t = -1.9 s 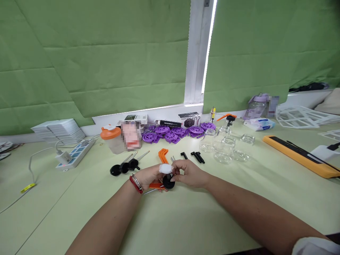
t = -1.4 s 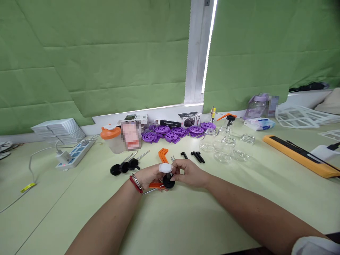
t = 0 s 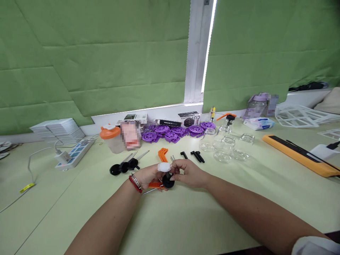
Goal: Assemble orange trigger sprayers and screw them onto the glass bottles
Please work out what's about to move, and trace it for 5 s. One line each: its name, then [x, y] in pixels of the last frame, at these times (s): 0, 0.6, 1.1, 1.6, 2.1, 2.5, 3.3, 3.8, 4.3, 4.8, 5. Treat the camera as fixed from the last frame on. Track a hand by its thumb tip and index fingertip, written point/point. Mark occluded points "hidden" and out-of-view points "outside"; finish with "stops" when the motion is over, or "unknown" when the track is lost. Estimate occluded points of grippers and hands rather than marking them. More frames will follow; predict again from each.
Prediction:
left hand: [171, 167]/[174, 176] [171, 166]/[176, 176] [172, 165]/[176, 177] [171, 165]/[176, 177] [172, 164]/[176, 177] [172, 164]/[177, 176] [169, 163]/[176, 175] [170, 162]/[176, 176] stops

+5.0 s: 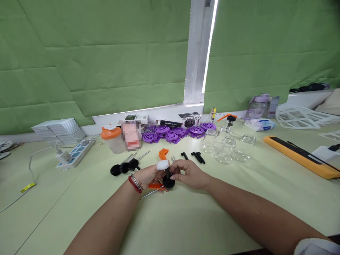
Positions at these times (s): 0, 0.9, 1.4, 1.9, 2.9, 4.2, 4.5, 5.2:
black sprayer head with orange trigger: [168, 181] [174, 154] [166, 162] [156, 167] [150, 166] stops
black sprayer head with metal tube: [133, 164] [133, 164] [133, 164] hidden hidden hidden hidden [157, 160]
orange trigger lever: [164, 153] [164, 153] [164, 153] [164, 153] [164, 153] [170, 154] [170, 152] [184, 139]
left hand: [169, 161]/[178, 174] [186, 191]/[171, 148] [163, 159]/[161, 150] [149, 159]/[149, 158] [138, 161]/[135, 163] [143, 163]/[144, 162] [145, 162]/[145, 161] [160, 159]/[162, 158]
right hand: [171, 179]/[171, 174] [175, 166]/[172, 178] [172, 170]/[170, 170] [177, 164]/[173, 165] [172, 170]/[165, 166] [176, 162]/[170, 161] [177, 159]/[171, 159] [190, 145]/[192, 146]

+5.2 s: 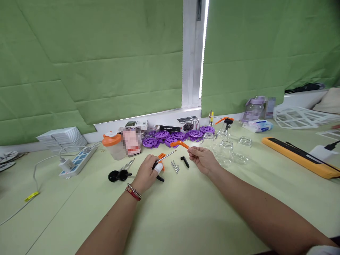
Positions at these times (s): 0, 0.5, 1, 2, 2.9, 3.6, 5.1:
black sprayer head with metal tube: [156, 165] [155, 165] [158, 168] stops
orange trigger lever: [180, 144] [171, 155] [164, 165] [168, 162] [165, 160] stops
left hand: [159, 164]/[162, 163] [164, 165]/[161, 161] [170, 169]/[165, 165] [161, 161]/[163, 158] stops
right hand: [188, 149]/[190, 150] [181, 158]/[182, 159] [176, 168]/[177, 164] [179, 160]/[179, 162] [175, 175]/[179, 177] [175, 178]/[177, 180] [172, 184]/[173, 186]

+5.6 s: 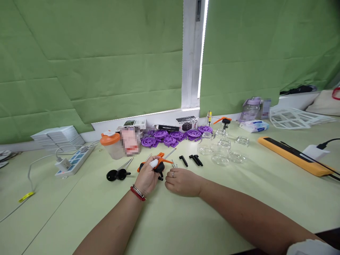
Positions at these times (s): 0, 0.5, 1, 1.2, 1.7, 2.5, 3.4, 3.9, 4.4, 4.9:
black sprayer head with metal tube: [160, 167] [171, 177] [174, 180] [174, 179] [174, 180] [174, 177] [171, 175] [161, 166] [158, 164] [158, 165]
orange trigger lever: [164, 160] [176, 170] [179, 173] [178, 172] [173, 174] hidden hidden [164, 157] [159, 156] [160, 156]
left hand: [160, 160]/[160, 159] [172, 166]/[172, 166] [175, 167]/[177, 169] [174, 166]/[177, 168] [173, 167]/[177, 167] [174, 168]/[177, 161] [182, 179]/[177, 174] [170, 165]/[165, 165] [167, 161]/[162, 162] [166, 162]/[162, 163]
right hand: [170, 184]/[171, 185] [178, 161]/[177, 160] [176, 161]/[177, 159] [175, 160]/[178, 159] [174, 168]/[172, 168] [177, 171]/[168, 170] [170, 178]/[167, 171] [191, 153]/[186, 152] [186, 157]/[183, 157] [188, 153]/[189, 157]

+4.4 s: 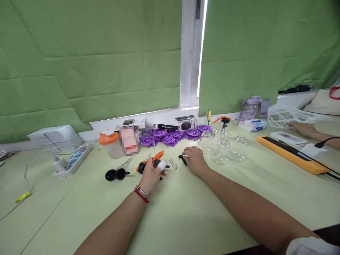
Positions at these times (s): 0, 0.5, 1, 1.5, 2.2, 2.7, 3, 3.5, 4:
black sprayer head with metal tube: [157, 164] [157, 164] [157, 164] [156, 162] [158, 164] [158, 164] [158, 164] [159, 159] [162, 156]
orange trigger lever: [158, 155] [159, 155] [159, 155] [158, 154] [161, 153] [162, 154] [163, 154] [162, 154] [162, 164]
black plastic pump tube: [183, 159] [183, 159] [182, 159] [175, 165] [174, 166] [174, 168] [173, 169] [170, 168] [171, 171]
left hand: [166, 161]/[161, 162] [166, 161]/[161, 163] [165, 161]/[161, 162] [164, 160]/[161, 159] [169, 169]/[163, 159] [169, 171]/[163, 160] [169, 171]/[163, 159] [167, 166]/[158, 155] [179, 184]/[160, 146]
right hand: [185, 156]/[182, 157] [187, 152]/[188, 156] [183, 159]/[186, 162] [176, 166]/[176, 167] [178, 168]/[172, 167] [178, 170]/[172, 170] [177, 172]/[168, 167] [173, 174]/[164, 164] [170, 174]/[165, 165]

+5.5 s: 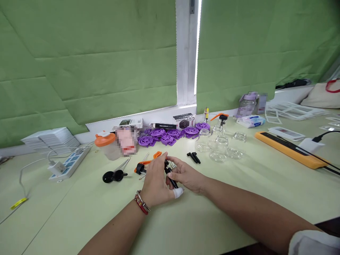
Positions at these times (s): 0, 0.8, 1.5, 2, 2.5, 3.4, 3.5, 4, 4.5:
black sprayer head with metal tube: [166, 166] [169, 186] stops
black plastic pump tube: [173, 182] [166, 180] [165, 178] [166, 178] stops
small metal spring: hidden [173, 164] [176, 166] [169, 167] [168, 173] hidden hidden hidden hidden
left hand: [177, 188]/[168, 153] [169, 174]/[176, 171] [166, 171]/[173, 172] [167, 170]/[176, 173] [168, 171]/[175, 177] [169, 172]/[173, 179] [170, 173]/[173, 180] [169, 171]/[176, 179] [168, 172]/[176, 179]
right hand: [169, 175]/[164, 158] [177, 167]/[175, 169] [181, 169]/[180, 171] [172, 167]/[170, 167] [169, 177]/[168, 177] [168, 183]/[169, 180] [168, 184]/[170, 180] [167, 186]/[170, 180] [168, 189]/[169, 179]

